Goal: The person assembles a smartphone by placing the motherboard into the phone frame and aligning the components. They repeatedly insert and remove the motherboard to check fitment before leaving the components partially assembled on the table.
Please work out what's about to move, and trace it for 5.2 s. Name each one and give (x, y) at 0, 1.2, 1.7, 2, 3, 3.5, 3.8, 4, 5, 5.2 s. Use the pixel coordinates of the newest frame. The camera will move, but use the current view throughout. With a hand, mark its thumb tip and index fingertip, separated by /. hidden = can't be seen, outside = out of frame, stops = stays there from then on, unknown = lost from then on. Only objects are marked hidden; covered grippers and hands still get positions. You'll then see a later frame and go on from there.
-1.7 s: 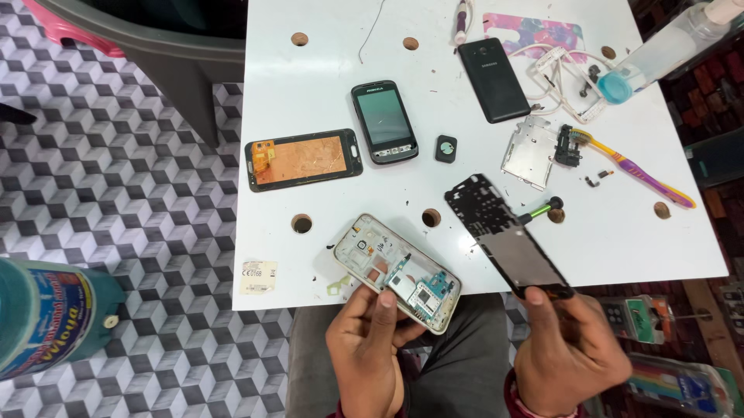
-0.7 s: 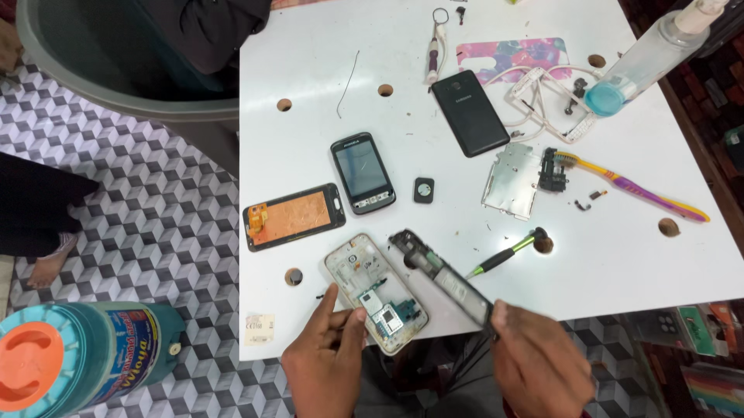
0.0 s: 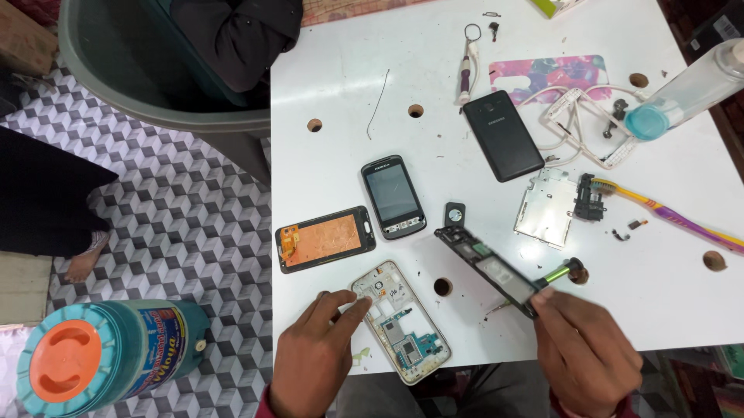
white phone frame: (400, 323) (383, 338) (387, 343) (383, 344) (384, 331) stops
black phone chassis: (488, 271) (467, 291) stops
teal motherboard: (410, 343) (390, 351) (465, 274) (457, 280) stops
left hand: (342, 329)/(364, 302) (345, 334)/(346, 310) (347, 337)/(346, 309) (346, 338)/(344, 311) (346, 344)/(353, 326) (355, 353)/(352, 342) (353, 351)/(352, 338) (352, 348)/(355, 333) (351, 343)/(339, 291) (349, 344)/(338, 290)
right hand: (541, 300)/(543, 295) (400, 383)/(388, 355) (479, 272)/(478, 249) (393, 351)/(390, 332) (360, 366)/(364, 352) (357, 371)/(373, 358) (360, 373)/(375, 355) (359, 374)/(375, 356) (370, 363)/(357, 339) (366, 360)/(359, 343)

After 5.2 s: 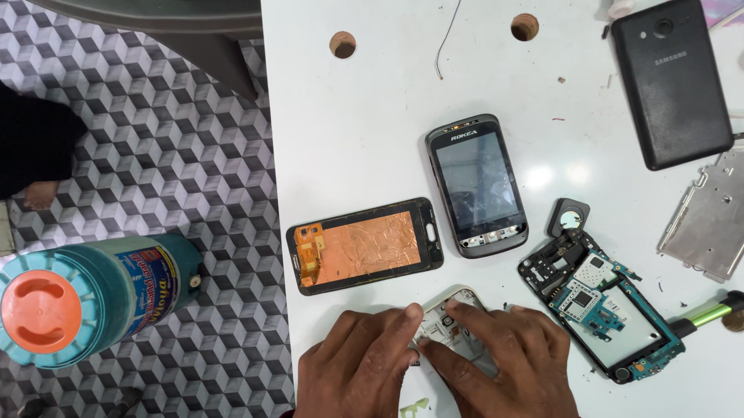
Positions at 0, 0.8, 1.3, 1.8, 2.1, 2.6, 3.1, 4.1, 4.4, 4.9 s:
white phone frame: (467, 346) (463, 359) (502, 367) (491, 365) (460, 370) (450, 351) (451, 307) (477, 343) (472, 343) (478, 345)
left hand: (416, 355)/(408, 300) (423, 362)/(426, 319) (474, 326)/(456, 284) (542, 407)/(471, 289) (469, 364)/(444, 285) (401, 330)/(406, 273) (396, 319)/(360, 276) (409, 366)/(375, 345) (408, 367)/(372, 343) (413, 371)/(382, 350)
right hand: (437, 370)/(428, 352) (432, 402)/(436, 352) (535, 337)/(465, 304) (496, 362)/(466, 307) (502, 343)/(483, 323) (526, 351)/(512, 331) (473, 375)/(493, 372) (429, 369)/(438, 379) (422, 387)/(436, 387) (427, 378)/(442, 391)

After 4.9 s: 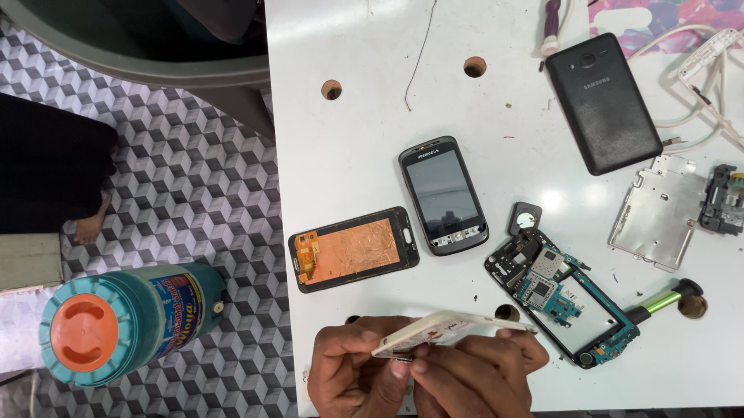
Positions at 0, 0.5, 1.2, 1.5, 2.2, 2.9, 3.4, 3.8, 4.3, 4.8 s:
white phone frame: (453, 330) (454, 340) (445, 331) (437, 339) (439, 319) (448, 303) (446, 333) (439, 326) (435, 283) (424, 269)
left hand: (401, 355)/(374, 336) (400, 358)/(379, 340) (385, 346)/(355, 317) (379, 342)/(353, 310) (393, 341)/(368, 302) (408, 341)/(382, 298) (381, 331)/(361, 286) (395, 340)/(368, 276) (397, 305)/(363, 247) (390, 294)/(358, 241)
right hand: (412, 359)/(421, 365) (402, 357)/(408, 362) (422, 374)/(423, 381) unknown

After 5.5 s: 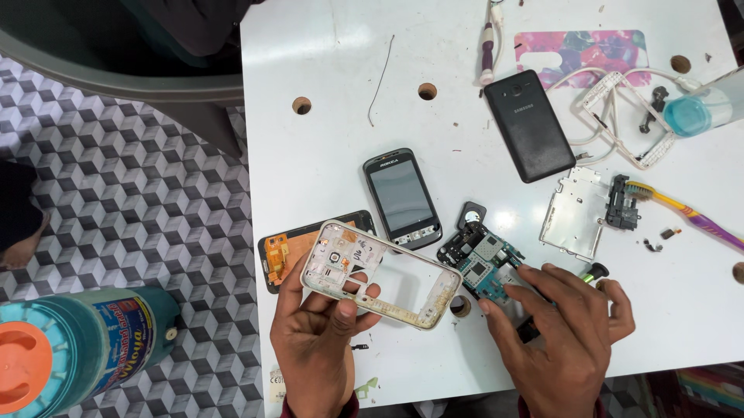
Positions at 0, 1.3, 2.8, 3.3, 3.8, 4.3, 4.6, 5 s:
right hand: (486, 309)/(510, 296) (485, 284)/(498, 243) (482, 302)/(499, 231) (477, 297)/(504, 244) (476, 294)/(514, 261) (484, 295)/(517, 273) (512, 283)/(520, 272) (520, 275)/(518, 270)

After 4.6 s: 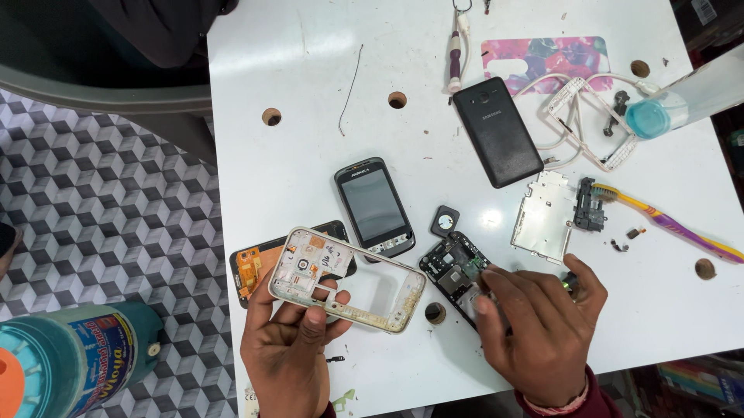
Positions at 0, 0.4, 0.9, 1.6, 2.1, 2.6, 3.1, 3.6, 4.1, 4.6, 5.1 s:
black phone chassis: (471, 284) (475, 300) (474, 303) (473, 301) (477, 302) (471, 313) (460, 335) (455, 337) (445, 344) (441, 349) (441, 352)
teal motherboard: (471, 279) (457, 279) (453, 281) (445, 276) (461, 283) (484, 279) (450, 307) (437, 325) (451, 329) (452, 314) (456, 297)
green and black screwdriver: (565, 283) (565, 283) (565, 283) (565, 283) (566, 292) (567, 301) (569, 310) (559, 308) (553, 299) (551, 293) (552, 274)
right hand: (483, 289)/(491, 278) (491, 280)/(490, 275) (458, 308)/(474, 268) (446, 318)/(465, 275) (462, 311)/(483, 277) (518, 284)/(515, 282) (476, 295)/(478, 283) (434, 337)/(442, 290) (439, 363)/(428, 304) (444, 348)/(426, 307) (434, 353)/(443, 304)

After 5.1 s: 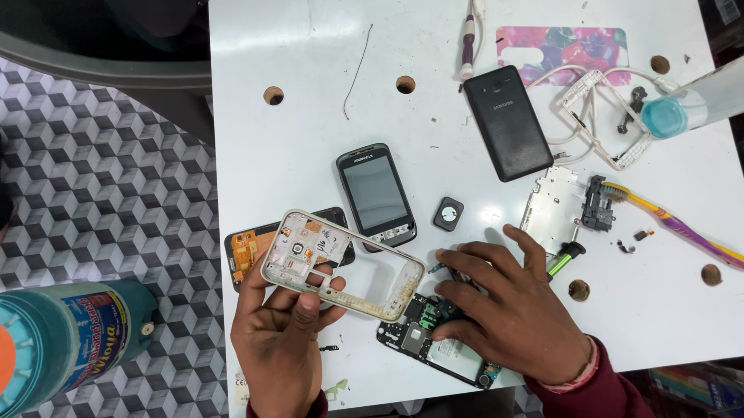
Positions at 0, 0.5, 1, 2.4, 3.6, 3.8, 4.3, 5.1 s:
white phone frame: (343, 266) (330, 264) (333, 264) (332, 261) (326, 255) (326, 253) (338, 256) (348, 270)
black phone chassis: (438, 339) (419, 332) (418, 336) (424, 334) (458, 308) (472, 304) (486, 309) (348, 285)
teal motherboard: (457, 284) (414, 333) (408, 330) (405, 326) (445, 290) (455, 283) (472, 283) hidden
left hand: (311, 289)/(287, 252) (297, 290)/(277, 260) (298, 291)/(280, 258) (298, 288)/(281, 254) (293, 280)/(280, 244) (294, 280)/(278, 242) (305, 278)/(286, 239) (320, 289)/(307, 243)
right hand: (432, 339)/(443, 291) (387, 364)/(426, 294) (392, 365)/(427, 284) (406, 356)/(425, 307) (447, 312)/(477, 281) (468, 300)/(493, 278) (488, 301)/(513, 287) (364, 296)/(356, 299)

